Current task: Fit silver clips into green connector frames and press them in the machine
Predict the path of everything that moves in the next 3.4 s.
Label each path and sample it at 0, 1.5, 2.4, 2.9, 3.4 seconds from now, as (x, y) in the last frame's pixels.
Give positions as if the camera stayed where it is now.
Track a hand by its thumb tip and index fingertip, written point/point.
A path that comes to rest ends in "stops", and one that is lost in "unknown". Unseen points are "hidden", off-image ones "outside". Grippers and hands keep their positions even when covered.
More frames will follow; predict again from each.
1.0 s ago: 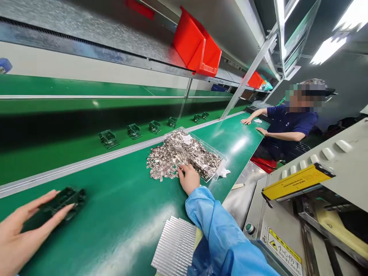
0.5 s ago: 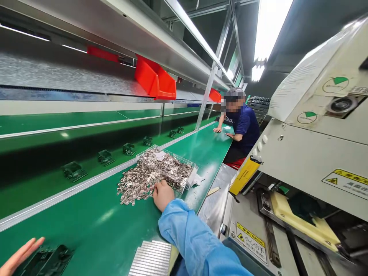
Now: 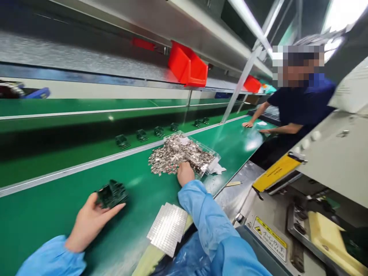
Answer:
green connector frame: hidden (171, 212) (169, 220) (175, 210) (177, 212)
right hand: (180, 168)/(179, 168) (175, 217)/(173, 218) (173, 219)/(182, 219) (177, 244)/(174, 260) (174, 254)/(168, 272)

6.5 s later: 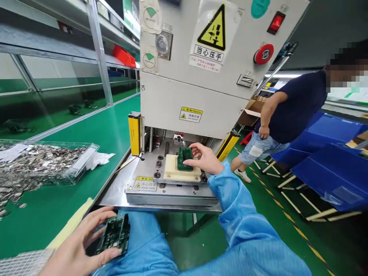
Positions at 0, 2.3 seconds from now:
right hand: (185, 162)/(188, 150) (80, 208)/(80, 214)

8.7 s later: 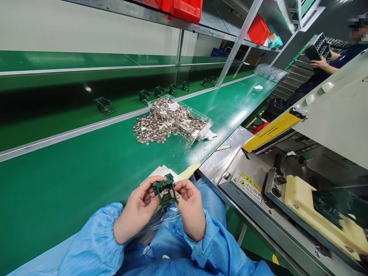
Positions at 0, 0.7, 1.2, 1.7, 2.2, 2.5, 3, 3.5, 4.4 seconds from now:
green connector frame: (166, 192) (172, 204) (166, 172) (175, 169) (173, 173) (172, 173) (174, 178) (176, 180) hidden
left hand: (166, 196)/(166, 182) (172, 206)/(171, 191) (167, 176)/(163, 163) (179, 177)/(170, 169) (175, 181)/(168, 169) (175, 181)/(168, 168) (174, 183)/(171, 169) (172, 184)/(173, 172) (272, 232)/(275, 202)
right hand: (166, 192)/(176, 190) (173, 201)/(184, 204) (168, 203)/(168, 204) (175, 191)/(175, 196) (174, 200)/(171, 208) (176, 202)/(178, 208) (188, 189)/(185, 189) (176, 181)/(176, 183) outside/(334, 257)

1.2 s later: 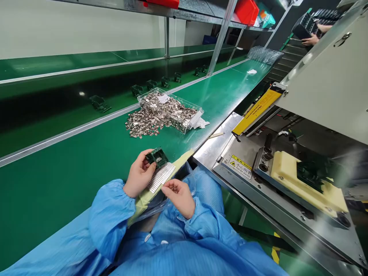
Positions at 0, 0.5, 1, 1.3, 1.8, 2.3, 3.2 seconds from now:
green connector frame: (157, 159) (164, 155) (162, 158) (162, 158) (163, 163) (166, 164) outside
left hand: (159, 163)/(155, 152) (170, 162)/(163, 157) (167, 167)/(161, 157) (167, 167)/(161, 157) (166, 168)/(163, 157) (165, 170)/(165, 159) (253, 198)/(257, 172)
right hand: (162, 187)/(164, 189) (169, 177)/(170, 182) (170, 185)/(168, 194) (174, 189)/(176, 193) (181, 174)/(178, 173) (169, 167)/(169, 169) outside/(304, 210)

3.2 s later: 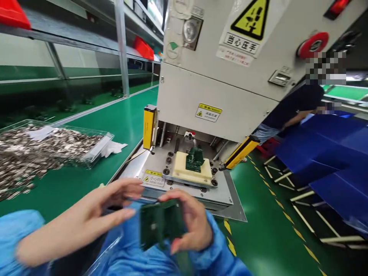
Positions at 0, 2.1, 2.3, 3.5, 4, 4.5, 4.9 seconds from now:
green connector frame: (194, 159) (109, 205) (61, 213) hidden hidden hidden hidden
green connector frame: (162, 224) (194, 155) stops
left hand: (131, 214)/(138, 184) (94, 218)/(115, 185) outside/(43, 199) unknown

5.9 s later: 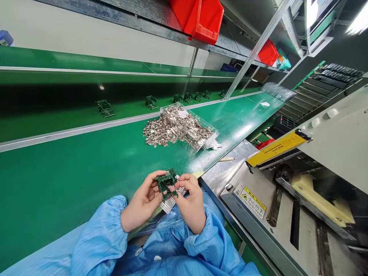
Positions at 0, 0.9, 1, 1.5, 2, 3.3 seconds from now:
green connector frame: (167, 184) (165, 192) (166, 195) (166, 188) (179, 176) (180, 181)
left hand: (167, 192)/(166, 175) (167, 197)/(165, 182) (167, 200)/(165, 185) (171, 195)/(166, 181) (182, 183)/(178, 170) (176, 185)/(176, 173)
right hand: (173, 187)/(172, 189) (167, 194)/(176, 194) (168, 196)/(176, 197) (190, 206)/(186, 208) (178, 198)/(171, 210) (183, 185)/(180, 184)

